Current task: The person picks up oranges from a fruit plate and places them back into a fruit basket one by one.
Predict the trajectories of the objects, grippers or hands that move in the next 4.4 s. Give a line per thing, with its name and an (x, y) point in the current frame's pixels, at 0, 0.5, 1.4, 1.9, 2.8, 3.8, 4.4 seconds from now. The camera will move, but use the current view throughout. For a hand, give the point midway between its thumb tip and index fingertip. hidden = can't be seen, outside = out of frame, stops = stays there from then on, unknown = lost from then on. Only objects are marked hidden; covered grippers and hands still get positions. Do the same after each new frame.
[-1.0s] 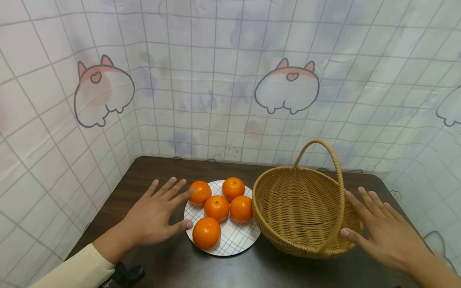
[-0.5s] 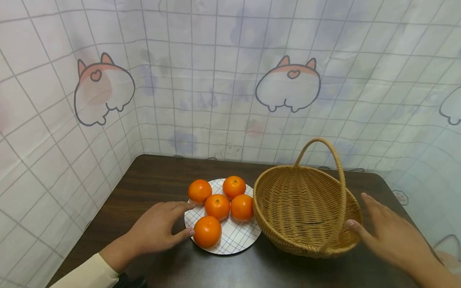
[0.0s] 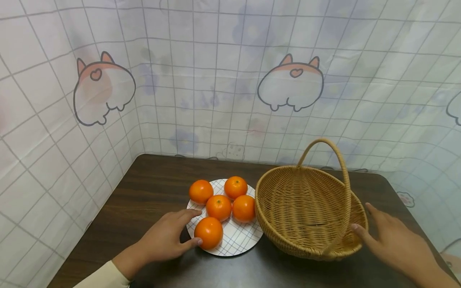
orange: (209, 233) (209, 233) (210, 231) (217, 222) (237, 209) (252, 202) (259, 202)
left hand: (203, 222) (206, 228) (209, 226) (214, 218) (231, 203) (243, 197) (251, 195)

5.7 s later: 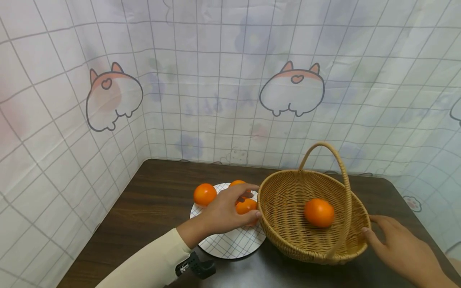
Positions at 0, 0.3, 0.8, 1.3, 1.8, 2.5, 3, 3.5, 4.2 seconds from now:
left hand: (258, 198) (252, 198) (242, 199) (225, 197) (204, 196) (198, 194) (200, 194) stops

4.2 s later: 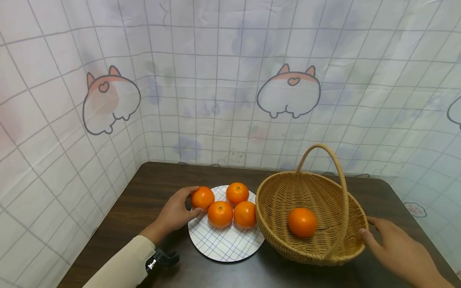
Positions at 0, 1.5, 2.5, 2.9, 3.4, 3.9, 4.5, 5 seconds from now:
orange: (202, 198) (218, 196) (242, 197) (248, 197) (253, 196) (257, 196) (264, 196) (265, 196)
left hand: (201, 197) (215, 194) (236, 195) (242, 195) (247, 194) (251, 193) (257, 193) (258, 193)

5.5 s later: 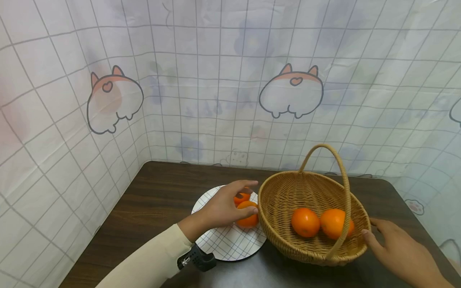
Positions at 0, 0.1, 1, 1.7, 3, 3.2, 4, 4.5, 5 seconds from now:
orange: (223, 215) (223, 215) (223, 215) (223, 215) (223, 215) (223, 215) (222, 214) (223, 213) (230, 207)
left hand: (255, 194) (254, 194) (234, 197) (221, 204) (220, 209) (220, 209) (220, 210) (222, 209) (228, 203)

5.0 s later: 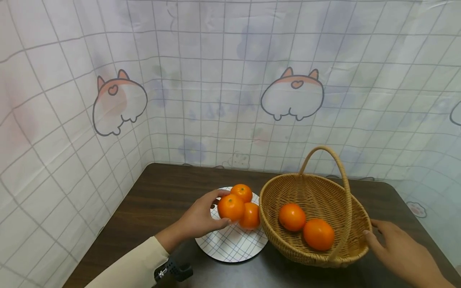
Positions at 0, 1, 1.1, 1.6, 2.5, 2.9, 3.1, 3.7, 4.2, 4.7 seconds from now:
orange: (231, 208) (250, 205) (251, 205) (258, 203) (269, 204) (272, 205) (278, 212) (294, 230) stops
left hand: (230, 204) (247, 201) (248, 201) (255, 199) (265, 198) (268, 200) (269, 201) (262, 202) (251, 206) (246, 210)

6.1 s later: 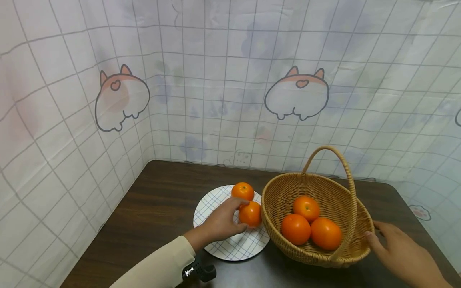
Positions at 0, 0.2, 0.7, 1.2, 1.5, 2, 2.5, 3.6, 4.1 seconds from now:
orange: (250, 214) (250, 214) (250, 216) (249, 218) (249, 218) (246, 212) (246, 204) (256, 194) (261, 192)
left hand: (247, 211) (247, 212) (247, 213) (248, 214) (247, 215) (242, 209) (242, 201) (251, 193) (256, 191)

